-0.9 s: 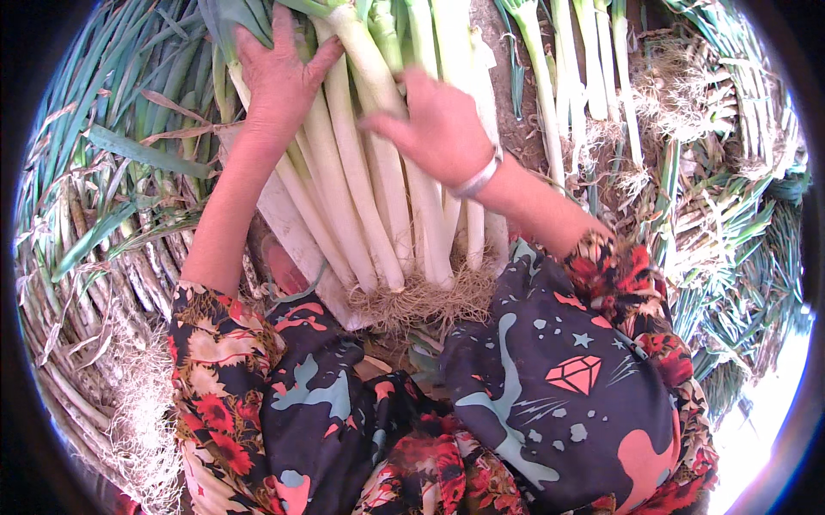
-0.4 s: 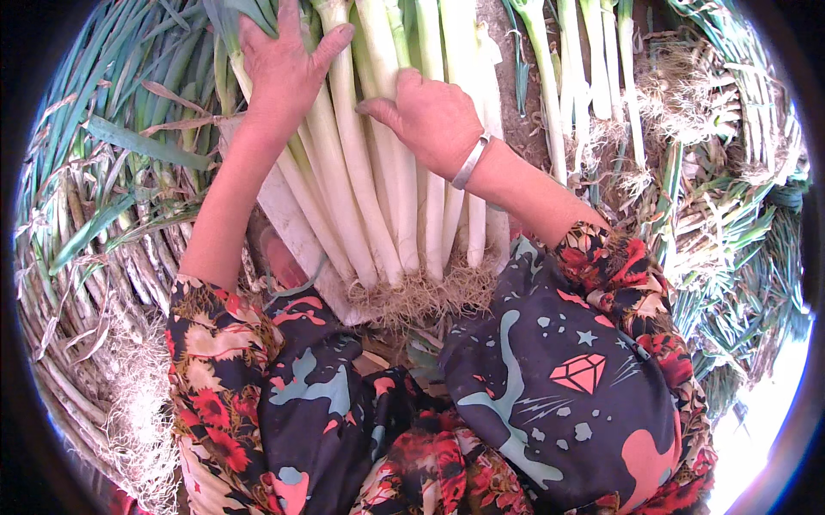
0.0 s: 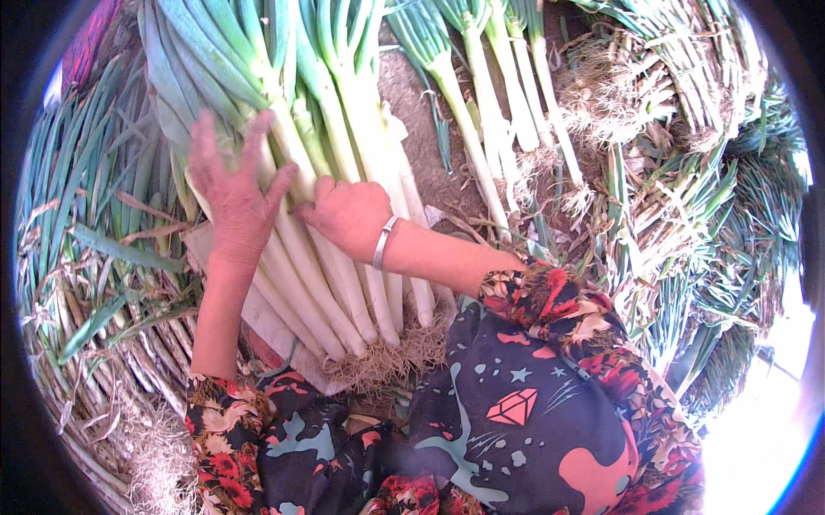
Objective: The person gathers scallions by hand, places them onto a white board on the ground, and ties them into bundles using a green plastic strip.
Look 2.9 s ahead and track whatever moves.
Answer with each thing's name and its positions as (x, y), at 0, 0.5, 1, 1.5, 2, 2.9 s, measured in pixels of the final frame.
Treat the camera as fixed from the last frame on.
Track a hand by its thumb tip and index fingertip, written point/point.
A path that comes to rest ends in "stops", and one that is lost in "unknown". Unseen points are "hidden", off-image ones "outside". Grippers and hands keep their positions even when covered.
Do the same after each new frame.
long peeled scallion: (478, 64) (477, 59) (392, 100) (347, 202) stops
left hand: (288, 167)/(269, 114) (296, 160)/(292, 120) (295, 153)/(290, 115) (347, 166)/(345, 138) (350, 162)/(345, 140) (332, 174)/(328, 148)
right hand: (298, 216)/(328, 202) (493, 151)/(508, 146) (406, 211)/(419, 226) (386, 310)/(409, 297) (454, 461)/(454, 437) (585, 174)/(590, 166)

